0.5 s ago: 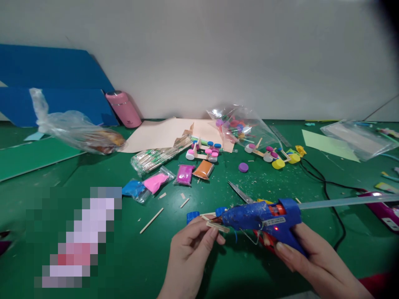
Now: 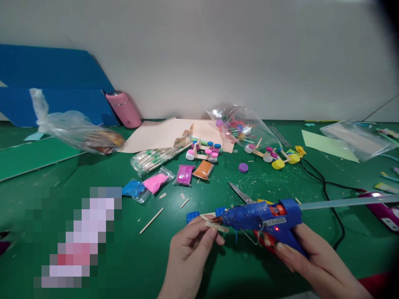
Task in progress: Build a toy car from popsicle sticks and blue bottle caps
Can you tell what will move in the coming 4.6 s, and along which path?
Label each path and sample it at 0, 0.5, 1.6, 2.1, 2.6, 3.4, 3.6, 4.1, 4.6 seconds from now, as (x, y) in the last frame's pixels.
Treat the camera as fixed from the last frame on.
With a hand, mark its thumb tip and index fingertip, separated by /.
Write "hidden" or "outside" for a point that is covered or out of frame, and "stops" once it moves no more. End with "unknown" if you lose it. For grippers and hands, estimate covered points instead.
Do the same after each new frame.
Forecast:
blue hot glue gun: (267, 221) (270, 222) (276, 223) (278, 217) (285, 188) stops
bundle of short wooden sticks: (216, 224) (215, 224) (208, 220) (204, 218) (202, 220) (219, 234) (221, 235) (219, 232) (217, 233)
left hand: (217, 228)/(225, 245) (215, 228)/(223, 243) (211, 223)/(217, 236) (204, 218)/(210, 232) (203, 221)/(209, 223) (220, 234)/(227, 231) (221, 235)/(228, 233) (218, 231)/(224, 236) (218, 232)/(218, 243)
right hand: (278, 245)/(270, 234) (279, 248)/(269, 241) (282, 250)/(275, 245) (285, 237)/(286, 242) (288, 197)/(294, 191) (223, 231)/(226, 243) (223, 232)/(227, 243) (221, 229)/(219, 237) (229, 233)/(228, 245)

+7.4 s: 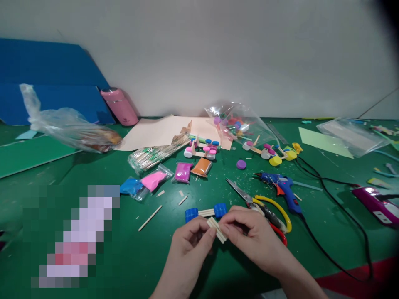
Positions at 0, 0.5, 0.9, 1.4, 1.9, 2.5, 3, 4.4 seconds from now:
bundle of short wooden sticks: (217, 229) (211, 217) (215, 223) (218, 227) stops
left hand: (218, 229)/(216, 244) (210, 217)/(212, 227) (215, 225)/(218, 232) (211, 222)/(216, 237) (217, 229)/(219, 234) (216, 232)/(221, 243) (218, 233)/(220, 245) (212, 227)/(216, 236)
right hand: (222, 226)/(218, 233) (214, 233)/(214, 211) (215, 231)/(212, 217) (218, 234)/(213, 222) (218, 237)/(213, 224) (218, 237)/(212, 226) (219, 238)/(212, 228) (221, 238)/(217, 225)

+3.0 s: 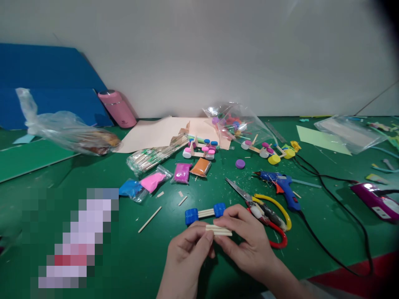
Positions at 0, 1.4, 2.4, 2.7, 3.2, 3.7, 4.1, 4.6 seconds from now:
bundle of short wooden sticks: (218, 230) (216, 229) (217, 233) (218, 238) (218, 244) (218, 244) (213, 232) (205, 228)
left hand: (217, 232)/(219, 244) (212, 227)/(215, 235) (217, 240)/(228, 236) (217, 243)/(226, 238) (216, 245)/(226, 240) (217, 246)/(227, 242) (215, 236)/(219, 240) (205, 224)/(205, 232)
right hand: (218, 237)/(212, 228) (221, 238)/(216, 225) (223, 223)/(217, 238) (221, 225)/(221, 238) (219, 231)/(220, 244) (219, 233)/(219, 244) (222, 224)/(216, 236) (225, 218)/(218, 226)

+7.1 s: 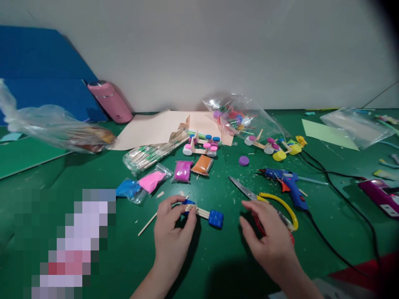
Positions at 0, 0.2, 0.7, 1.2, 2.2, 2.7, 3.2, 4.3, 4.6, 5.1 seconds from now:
blue hot glue gun: (286, 181) (286, 181) (285, 179) (268, 192) (242, 214) (241, 213) (238, 213) (233, 210) stops
bundle of short wooden sticks: (191, 208) (191, 206) (191, 208) (183, 205) (183, 196) (189, 193) stops
left hand: (194, 209)/(194, 209) (195, 208)/(196, 208) (195, 209)/(196, 210) (186, 205)/(188, 205) (188, 198)/(191, 199) (193, 195)/(196, 195) stops
right hand: (243, 220)/(241, 205) (280, 210)/(280, 198) (290, 192)/(293, 188) (272, 209)/(268, 212) (244, 227)/(236, 209) (244, 227)/(236, 207) (242, 225)/(237, 217) (237, 222)/(235, 226) (236, 221)/(235, 223) (237, 220)/(237, 223)

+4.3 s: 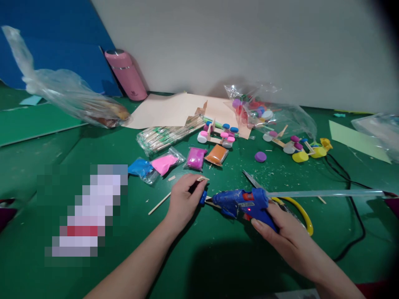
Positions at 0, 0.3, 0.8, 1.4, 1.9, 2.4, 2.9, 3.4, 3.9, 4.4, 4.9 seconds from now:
right hand: (254, 218)/(250, 221) (253, 216)/(249, 218) (253, 215)/(251, 218) (253, 218)/(251, 221) (252, 215)/(253, 219) (253, 217)/(252, 220) (252, 214)/(252, 214) (253, 218)/(251, 219) (253, 217)/(253, 218) (254, 217)/(251, 215) (253, 216)/(250, 207)

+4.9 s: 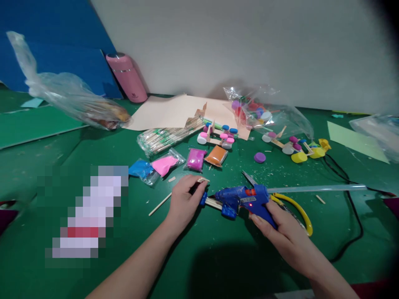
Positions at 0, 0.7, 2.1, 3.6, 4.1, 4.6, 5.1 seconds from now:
blue hot glue gun: (251, 201) (249, 205) (292, 181) (295, 184) stops
bundle of short wooden sticks: (201, 180) (202, 180) (198, 180) (211, 192) (219, 200) (213, 205) (213, 207)
left hand: (207, 183)/(209, 184) (207, 183)/(209, 185) (201, 182)/(203, 186) (210, 201)/(213, 201) (206, 201)/(205, 185) (206, 209)/(207, 186) (205, 206)/(207, 187)
right hand: (253, 216)/(250, 207) (254, 219)/(249, 218) (297, 191)/(301, 188) (215, 201)/(206, 197) (217, 194)/(212, 199) (213, 201)/(207, 206) (211, 202)/(209, 208)

